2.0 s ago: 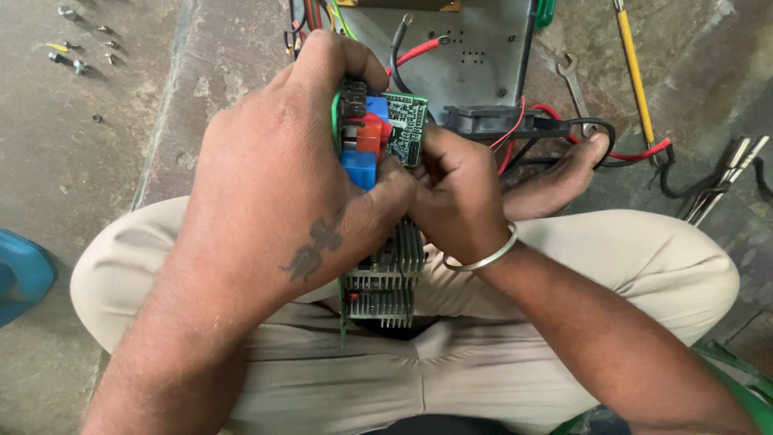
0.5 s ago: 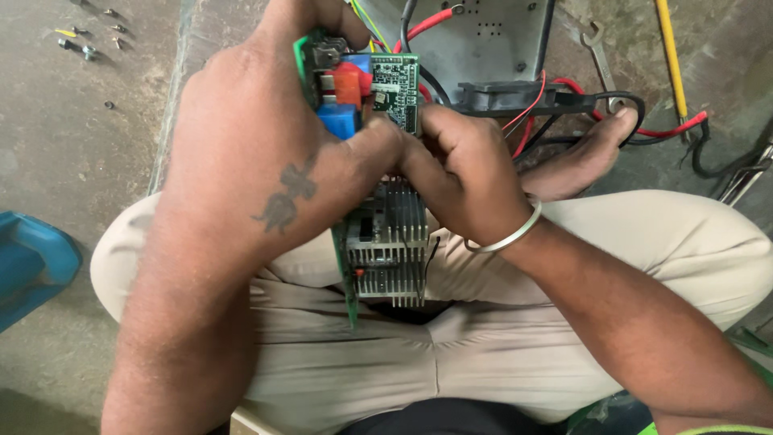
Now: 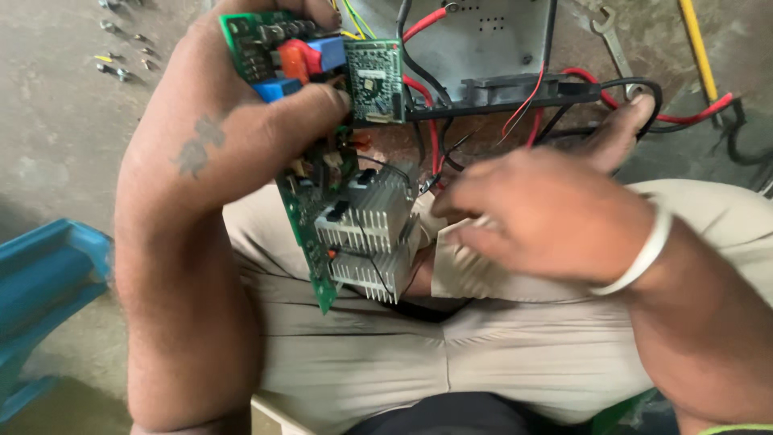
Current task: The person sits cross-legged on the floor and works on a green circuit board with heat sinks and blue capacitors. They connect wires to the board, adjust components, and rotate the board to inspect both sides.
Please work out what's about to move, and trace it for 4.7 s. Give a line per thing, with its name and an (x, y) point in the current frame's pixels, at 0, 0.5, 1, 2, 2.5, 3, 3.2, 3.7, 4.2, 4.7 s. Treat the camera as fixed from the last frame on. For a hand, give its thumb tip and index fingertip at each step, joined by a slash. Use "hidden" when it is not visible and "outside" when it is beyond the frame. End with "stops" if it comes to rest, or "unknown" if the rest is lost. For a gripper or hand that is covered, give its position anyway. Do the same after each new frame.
green circuit board with heat sinks: (329, 163) (326, 173) (316, 178) (303, 171) (305, 167) (308, 171) (316, 172) (336, 170) (308, 175) (337, 177)
left hand: (335, 97)/(332, 24) (336, 97)/(323, 35) (341, 104)/(328, 29) (323, 90)/(309, 14) (318, 88)/(304, 16) (340, 84)/(316, 7) (340, 88)/(315, 18) (354, 77)/(313, 12) (312, 93)/(310, 11) (335, 133)/(353, 42)
right hand: (456, 231)/(456, 214) (449, 382)/(463, 366) (554, 165)/(535, 168) (635, 287)/(593, 291) (634, 294)/(598, 293) (480, 279)/(458, 256) (462, 200)/(448, 156) (378, 117)/(407, 136) (387, 128)/(385, 140) (387, 138)/(424, 138)

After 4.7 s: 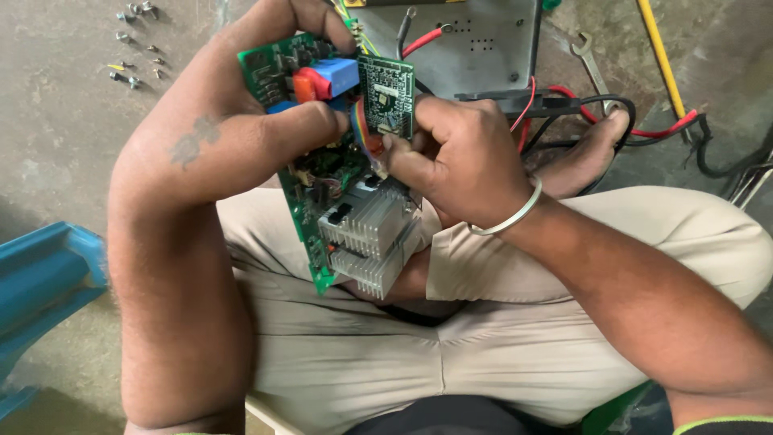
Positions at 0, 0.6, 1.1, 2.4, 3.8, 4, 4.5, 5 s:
green circuit board with heat sinks: (332, 172) (326, 173) (340, 181) (368, 342) (504, 315) (514, 316) (533, 330) (558, 316)
left hand: (329, 127)/(342, 50) (319, 135)/(338, 53) (346, 132)/(348, 58) (275, 383)/(197, 281) (333, 336)/(426, 256) (419, 370)/(442, 298) (475, 387)/(486, 311) (486, 374)/(498, 293)
right hand: (379, 139)/(413, 140) (380, 163)/(396, 152) (374, 136)/(405, 139) (457, 134)/(430, 116) (611, 249)/(642, 183) (608, 231)/(621, 187) (649, 358)/(655, 329) (543, 324)/(566, 315)

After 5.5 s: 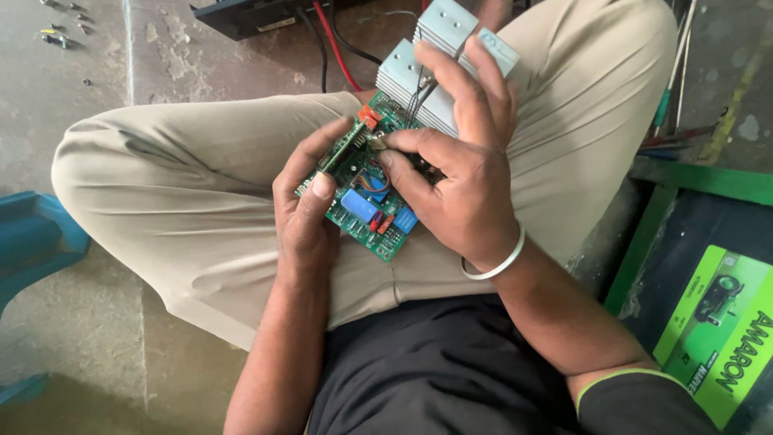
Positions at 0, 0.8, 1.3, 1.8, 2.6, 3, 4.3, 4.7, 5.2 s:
green circuit board with heat sinks: (399, 139) (399, 141) (404, 144) (403, 146) (378, 167) (371, 174) (392, 171) (401, 167) (397, 172)
left hand: (326, 182)/(345, 126) (329, 182)/(354, 128) (330, 185)/(359, 130) (305, 174)/(358, 130) (311, 150)/(357, 121) (310, 166)/(336, 131) (361, 178)/(348, 147) (364, 174)/(350, 155) (358, 175)/(349, 159)
right hand: (385, 155)/(394, 142) (391, 152)/(396, 147) (387, 152)/(397, 151) (383, 146)/(397, 150) (371, 135)/(374, 133) (369, 141)/(329, 118) (363, 155)/(334, 139) (364, 152)/(342, 140) (358, 156)/(332, 145)

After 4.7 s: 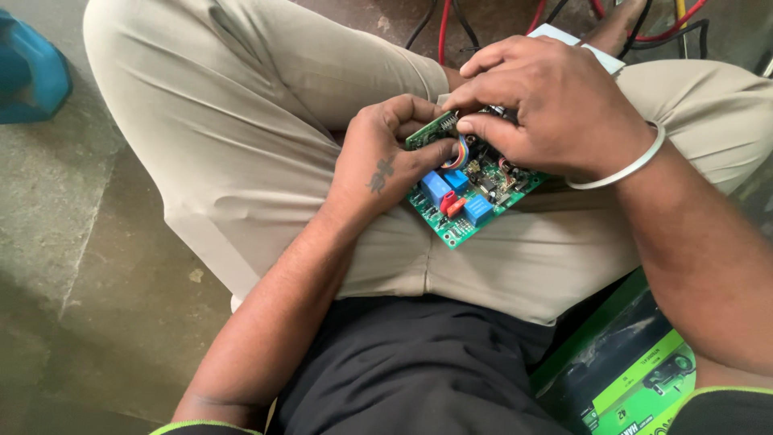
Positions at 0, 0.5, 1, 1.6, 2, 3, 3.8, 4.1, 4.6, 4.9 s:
green circuit board with heat sinks: (495, 157) (490, 159) (497, 159) (491, 154) (496, 157) (489, 163) (483, 153) (489, 148) (491, 154) (483, 146)
left hand: (452, 149)/(444, 124) (447, 147)/(441, 127) (452, 152)/(439, 131) (450, 150)/(439, 130) (455, 131)/(442, 140) (443, 144)/(437, 136) (439, 149)/(415, 137) (443, 146)/(428, 130) (436, 146)/(421, 134) (431, 156)/(426, 122)
right hand: (468, 126)/(452, 104) (462, 127)/(442, 104) (467, 143)/(443, 109) (463, 132)/(440, 110) (467, 139)/(458, 114) (465, 146)/(455, 134) (460, 144)/(449, 102) (468, 128)/(464, 110) (468, 123)/(465, 115) (465, 119)/(459, 103)

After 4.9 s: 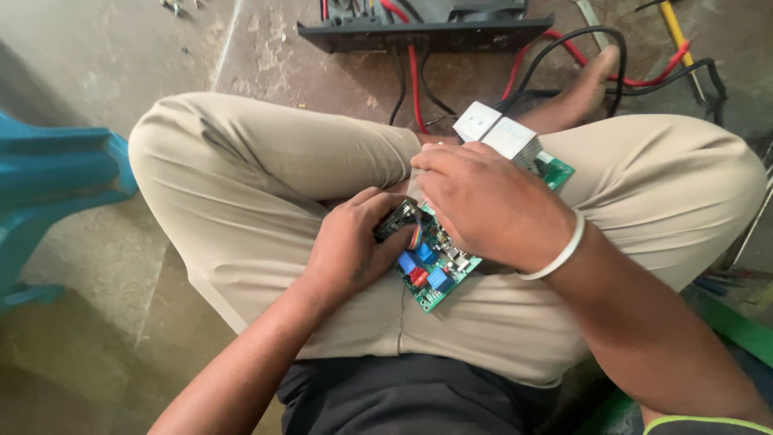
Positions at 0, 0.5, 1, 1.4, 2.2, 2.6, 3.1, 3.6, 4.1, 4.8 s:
green circuit board with heat sinks: (459, 224) (461, 218) (464, 207) (459, 187) (456, 190) (393, 200) (412, 204) (410, 205) stops
left hand: (412, 236)/(405, 203) (416, 231)/(402, 211) (414, 222)/(413, 203) (394, 223)/(395, 193) (368, 231)/(354, 190) (369, 201)/(351, 189) (370, 201)/(351, 193) (360, 205)/(355, 197) (364, 209)/(354, 200) (357, 213)/(352, 200)
right hand: (432, 206)/(424, 190) (429, 203)/(427, 192) (440, 168)/(445, 122) (540, 106)/(561, 41) (534, 78)/(504, 73) (426, 223)/(391, 82) (460, 174)/(443, 109) (454, 177)/(445, 113) (442, 178)/(437, 113) (435, 179)/(426, 114)

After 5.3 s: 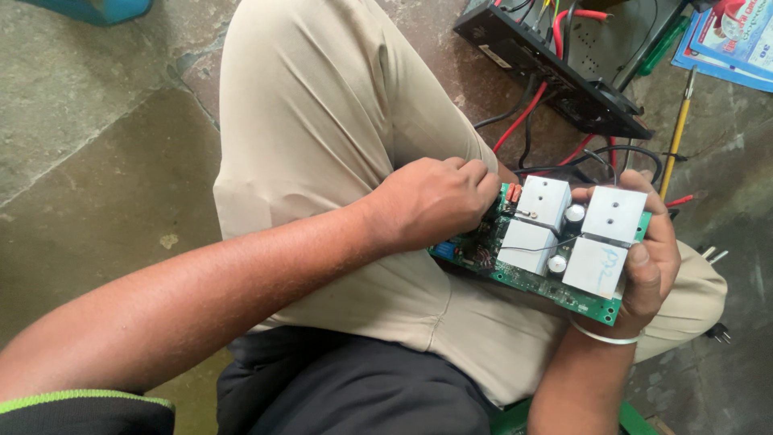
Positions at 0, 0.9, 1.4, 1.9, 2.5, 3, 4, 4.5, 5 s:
green circuit board with heat sinks: (543, 237) (540, 237) (535, 235) (538, 235) (537, 235) (533, 235) (549, 228) (577, 240) (578, 224)
left hand: (469, 203)/(471, 191) (478, 206)/(480, 194) (482, 212)/(470, 190) (490, 207)/(482, 188) (487, 205)/(480, 185) (480, 201)/(484, 182) (513, 175)/(528, 141) (511, 141)/(547, 168) (523, 231)/(541, 194)
right hand: (636, 248)/(622, 190) (630, 249)/(617, 186) (630, 245)/(617, 184) (632, 242)/(617, 183) (632, 242)/(617, 182) (636, 230)/(620, 178) (696, 220)/(668, 186) (713, 263)/(712, 233) (711, 258)/(698, 198)

